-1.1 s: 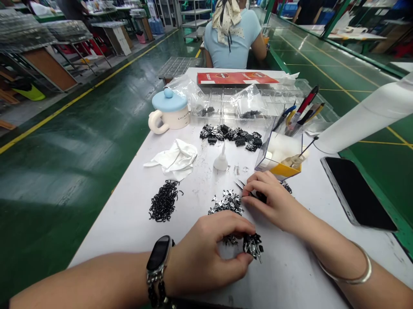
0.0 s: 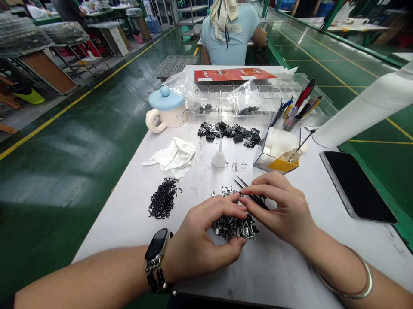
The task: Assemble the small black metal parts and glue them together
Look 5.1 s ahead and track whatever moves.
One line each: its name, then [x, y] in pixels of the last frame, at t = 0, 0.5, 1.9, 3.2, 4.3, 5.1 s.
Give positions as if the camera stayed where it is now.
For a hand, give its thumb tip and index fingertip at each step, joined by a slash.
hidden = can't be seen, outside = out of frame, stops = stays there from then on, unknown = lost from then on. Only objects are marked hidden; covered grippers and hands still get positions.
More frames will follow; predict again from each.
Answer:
black and silver metal assembly: [245, 227] [237, 213] [238, 213] [242, 217] stops
left hand: [240, 239]/[250, 220] [237, 228]/[236, 195] [239, 226]/[237, 204] [242, 229]/[244, 208] [246, 231]/[242, 209] [244, 233]/[240, 209]
right hand: [247, 194]/[245, 194] [246, 208]/[245, 203] [251, 208]/[249, 213] [255, 217]/[253, 226] [249, 222]/[253, 222] [247, 224]/[252, 223]

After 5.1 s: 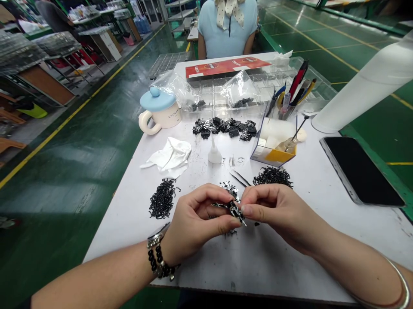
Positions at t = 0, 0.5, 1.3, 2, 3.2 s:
black and silver metal assembly: [236, 211] [233, 207] [232, 209] [235, 205] [231, 202]
left hand: [239, 228]/[233, 204] [237, 222]/[231, 200] [235, 225]/[230, 201] [232, 209]/[236, 193] [229, 204]/[227, 188]
right hand: [240, 219]/[246, 217] [237, 202]/[241, 213] [249, 212]/[238, 211] [252, 223]/[242, 212] [307, 139]/[308, 125]

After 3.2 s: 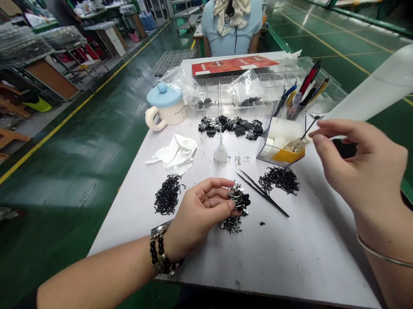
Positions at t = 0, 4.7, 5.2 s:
left hand: [237, 202]/[235, 186] [232, 213]/[235, 194] [231, 212]/[237, 194]

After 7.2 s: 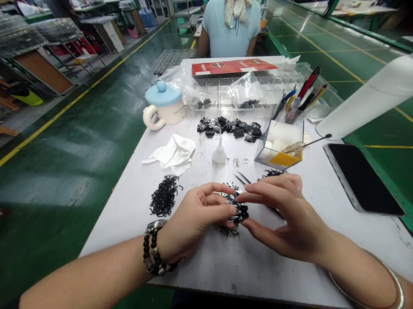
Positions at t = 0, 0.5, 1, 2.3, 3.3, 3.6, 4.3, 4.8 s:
black and silver metal assembly: [238, 212] [238, 212] [240, 206] [242, 289] [244, 232] [244, 230] [245, 238] [246, 238]
left hand: [241, 209]/[236, 194] [240, 210]/[235, 197] [233, 197]/[239, 192] outside/[252, 274] [240, 235]/[252, 218] [239, 231]/[252, 217] [239, 240]/[252, 222] [239, 246]/[252, 223]
right hand: [250, 212]/[248, 190] [249, 212]/[247, 192] [252, 211]/[258, 177] [189, 186]/[187, 189] [259, 226]/[259, 230] [268, 228]/[254, 230] [252, 229]/[258, 230] [255, 231]/[264, 237]

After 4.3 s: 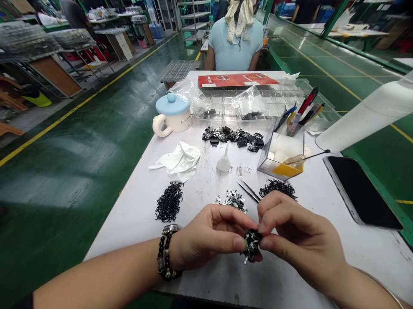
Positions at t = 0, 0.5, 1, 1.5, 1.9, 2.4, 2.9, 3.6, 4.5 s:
black and silver metal assembly: [252, 245] [253, 245] [259, 261] [251, 242] [246, 229] [244, 223] [241, 215] stops
small curved black metal piece: hidden hidden hidden hidden [294, 208] [303, 208] [252, 211] [253, 218] hidden
left hand: [247, 247]/[259, 230] [248, 252]/[259, 231] [256, 273]/[260, 253] [245, 238]/[260, 231] [239, 226]/[251, 218] [239, 222]/[248, 214] [239, 220]/[241, 205] [242, 218]/[241, 206] [244, 218]/[240, 204]
right hand: [258, 237]/[265, 237] [261, 238]/[270, 244] [262, 256]/[254, 255] [300, 214]/[294, 203] [297, 210]/[295, 209] [310, 210]/[312, 217] [263, 216]/[263, 233] [258, 218]/[257, 228] [262, 222]/[257, 220]

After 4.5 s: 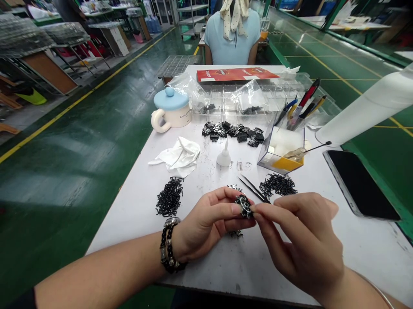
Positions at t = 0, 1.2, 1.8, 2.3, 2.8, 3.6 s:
black and silver metal assembly: [244, 207] [253, 212] [249, 222] [245, 217] [245, 213] [244, 214]
left hand: [245, 209]/[241, 196] [249, 221]/[253, 201] [237, 225]/[260, 221] [247, 224]/[253, 216] [255, 230]/[246, 213] [244, 216]/[238, 207]
right hand: [263, 213]/[258, 211] [261, 221]/[256, 202] [250, 223]/[247, 212] [251, 220]/[248, 214] [249, 214]/[254, 221] [235, 176]/[242, 155]

